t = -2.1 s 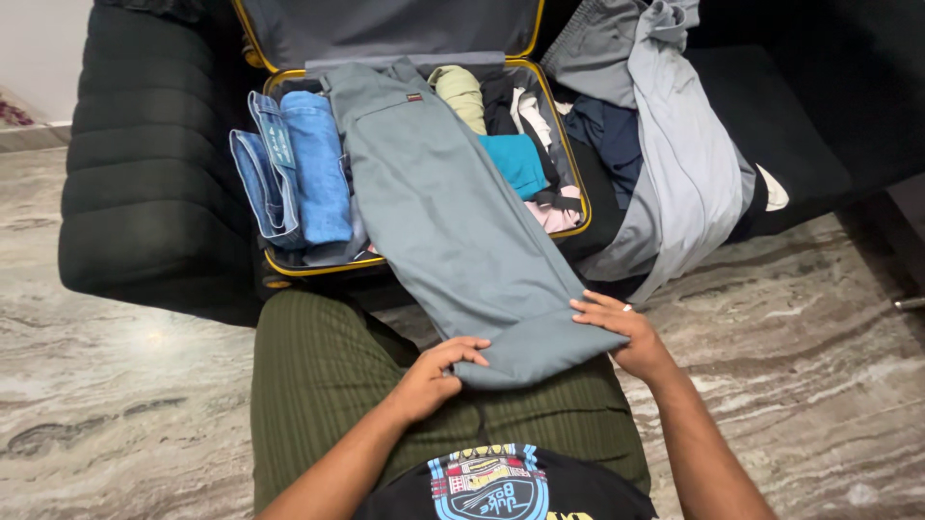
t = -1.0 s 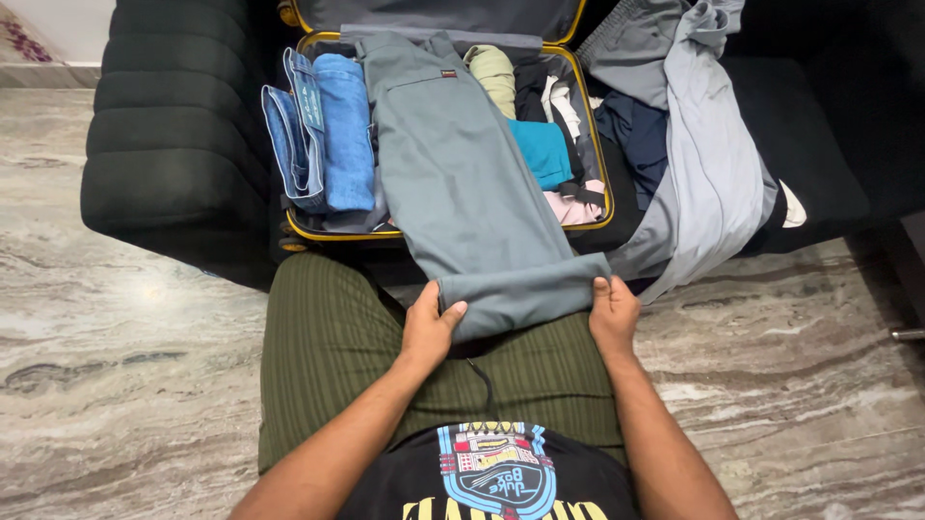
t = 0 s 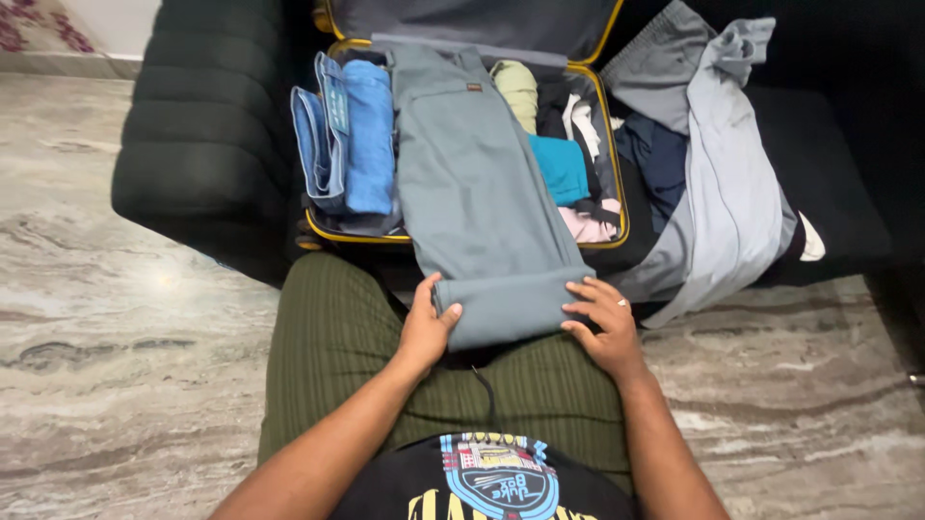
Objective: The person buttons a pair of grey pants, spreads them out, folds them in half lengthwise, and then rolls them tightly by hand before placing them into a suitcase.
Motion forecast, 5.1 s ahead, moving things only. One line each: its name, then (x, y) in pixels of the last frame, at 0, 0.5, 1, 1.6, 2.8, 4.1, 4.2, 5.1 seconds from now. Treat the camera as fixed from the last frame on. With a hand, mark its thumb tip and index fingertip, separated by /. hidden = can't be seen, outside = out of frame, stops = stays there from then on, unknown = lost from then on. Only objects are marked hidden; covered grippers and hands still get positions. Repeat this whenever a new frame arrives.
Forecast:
grey pants: (481, 202) (479, 205) (480, 199) (468, 202) stops
left hand: (460, 309)/(441, 275) (458, 309)/(440, 273) (471, 365)/(460, 282) (426, 318)/(423, 292) (397, 274)/(390, 257) (385, 271)/(388, 261) (385, 272)/(388, 264) (388, 276)/(394, 265)
right hand: (565, 327)/(570, 307) (576, 327)/(560, 295) (569, 325)/(558, 296) (550, 318)/(546, 308) (551, 276)/(567, 242) (499, 354)/(502, 267) (505, 348)/(496, 266) (531, 304)/(521, 291)

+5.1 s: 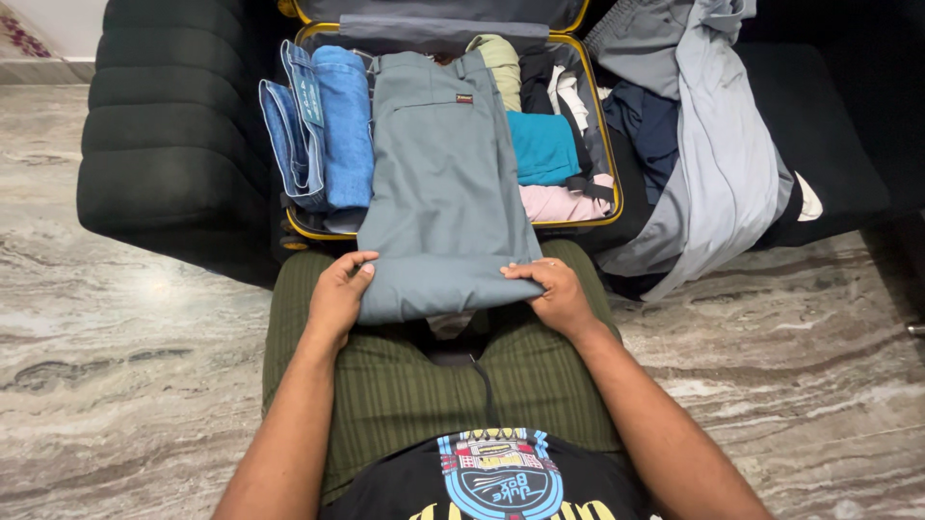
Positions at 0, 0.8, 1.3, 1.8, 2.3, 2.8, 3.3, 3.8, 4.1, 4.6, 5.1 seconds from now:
left hand: (374, 268)/(379, 256) (396, 320)/(388, 255) (392, 286)/(378, 260) (386, 269)/(373, 242) (378, 264)/(370, 241) (395, 266)/(376, 263) (393, 266)/(388, 272) stops
right hand: (521, 287)/(510, 276) (528, 264)/(539, 252) (529, 260)/(532, 238) (524, 265)/(531, 231) (541, 246)/(536, 238) (531, 254)/(529, 245) (539, 247)/(533, 244) (514, 285)/(522, 241) (502, 306)/(489, 241) (506, 288)/(491, 246) (508, 290)/(492, 242)

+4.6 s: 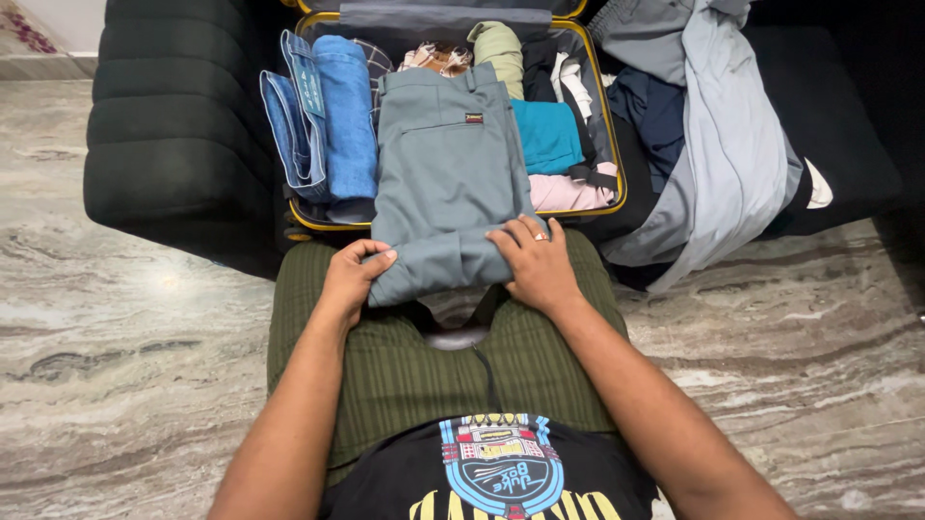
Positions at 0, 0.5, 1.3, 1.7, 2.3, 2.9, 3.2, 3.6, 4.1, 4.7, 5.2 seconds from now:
grey pants: (451, 191) (450, 187) (451, 180) (454, 173) (452, 171) (455, 176) (453, 179) (452, 188) (456, 178) stops
left hand: (393, 255)/(391, 251) (390, 252)/(390, 251) (432, 277)/(432, 258) (420, 253)/(412, 252) (409, 250)/(421, 212) (407, 288)/(417, 225) (401, 274)/(419, 233) (400, 283)/(407, 243) (404, 255)/(368, 206) (383, 265)/(398, 225) (400, 260)/(392, 235)
right hand: (508, 277)/(492, 234) (510, 279)/(493, 231) (516, 266)/(493, 233) (526, 250)/(500, 231) (529, 254)/(503, 229) (527, 258)/(502, 237) (520, 266)/(509, 238) (531, 264)/(527, 243) (541, 233)/(538, 232) (545, 230)/(540, 228) (551, 225)/(545, 219)

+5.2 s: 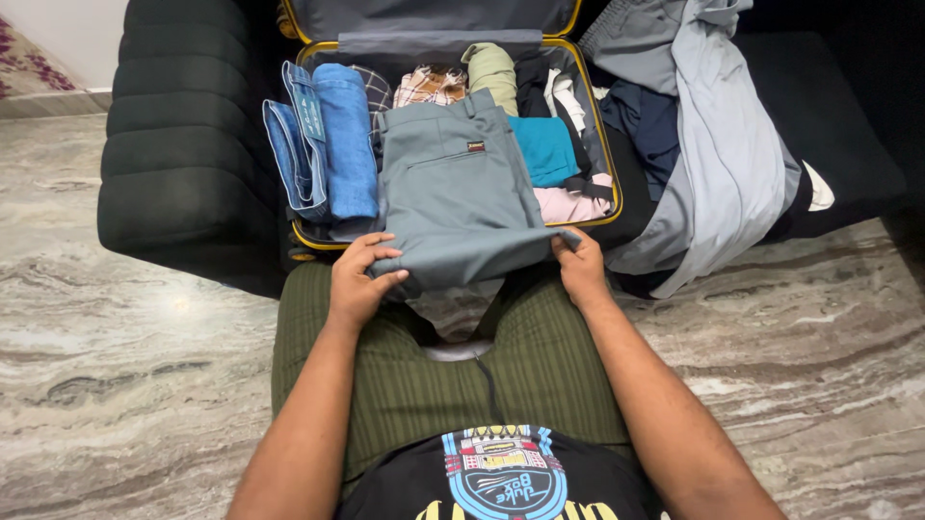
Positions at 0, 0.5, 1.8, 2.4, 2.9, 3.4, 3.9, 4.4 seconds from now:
grey pants: (460, 198) (459, 199) (468, 203) (465, 198) (465, 202) (461, 202) (461, 214) (457, 217)
left hand: (402, 277)/(394, 252) (401, 285)/(396, 238) (355, 263)/(353, 255) (415, 272)/(429, 232) (405, 296)/(409, 243) (401, 279)/(391, 248) (389, 246)/(387, 241) (387, 245)/(387, 243)
right hand: (551, 237)/(545, 232) (553, 236)/(546, 231) (564, 230)/(556, 227) (554, 239)/(548, 234) (555, 240)/(548, 239) (556, 240)/(547, 238) (552, 240)/(560, 226) (513, 278)/(541, 226)

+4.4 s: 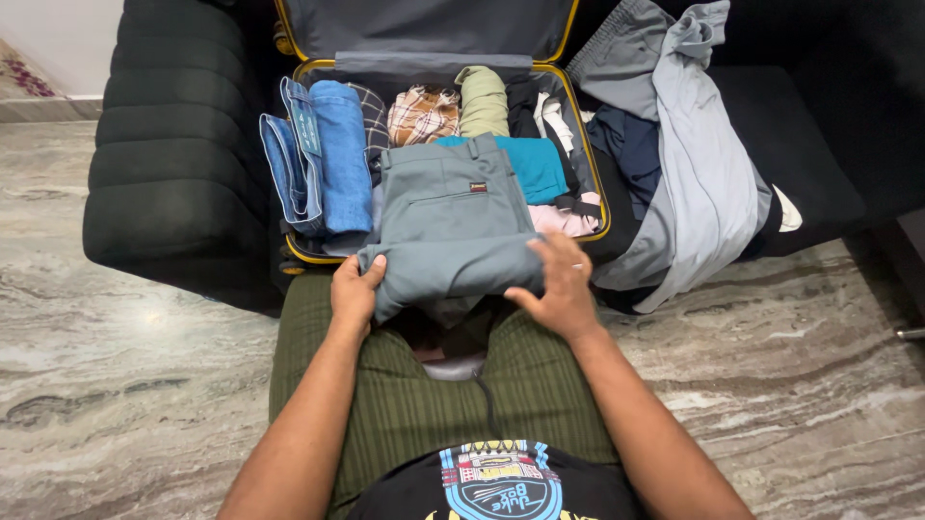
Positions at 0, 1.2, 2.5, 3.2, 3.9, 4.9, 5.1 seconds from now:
grey pants: (454, 231) (446, 237) (450, 245) (453, 237) (449, 241) (446, 251) (444, 248)
left hand: (383, 258)/(382, 256) (381, 261)/(384, 258) (369, 278)/(362, 251) (399, 296)/(385, 260) (382, 280)/(374, 268) (380, 258)/(382, 259) (378, 254)/(379, 257)
right hand: (509, 292)/(538, 241) (512, 292)/(507, 239) (536, 275)/(532, 260) (536, 269)/(537, 260) (532, 274)/(535, 251) (530, 256)/(536, 241) (517, 265)/(545, 227)

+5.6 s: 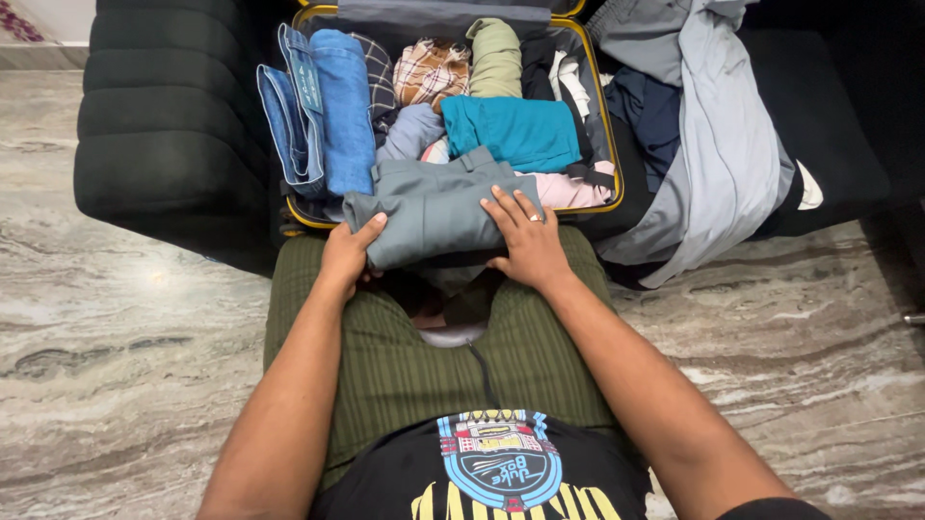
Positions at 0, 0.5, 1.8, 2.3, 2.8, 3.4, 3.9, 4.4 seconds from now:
grey pants: (442, 215) (437, 214) (439, 222) (417, 155) (448, 101) (463, 113) (452, 95) (479, 83)
left hand: (382, 215)/(382, 230) (370, 216)/(380, 224) (346, 209)/(427, 193) (396, 162)/(423, 152) (440, 84)/(437, 68) (451, 89)/(455, 91) (503, 112)/(478, 66) (513, 123)/(493, 76)
right hand: (493, 267)/(485, 202) (514, 240)/(499, 201) (500, 250)/(483, 232) (453, 192)/(437, 178) (492, 138)/(481, 133) (487, 143)/(503, 123) (482, 153)/(495, 129) (507, 145)/(530, 110)

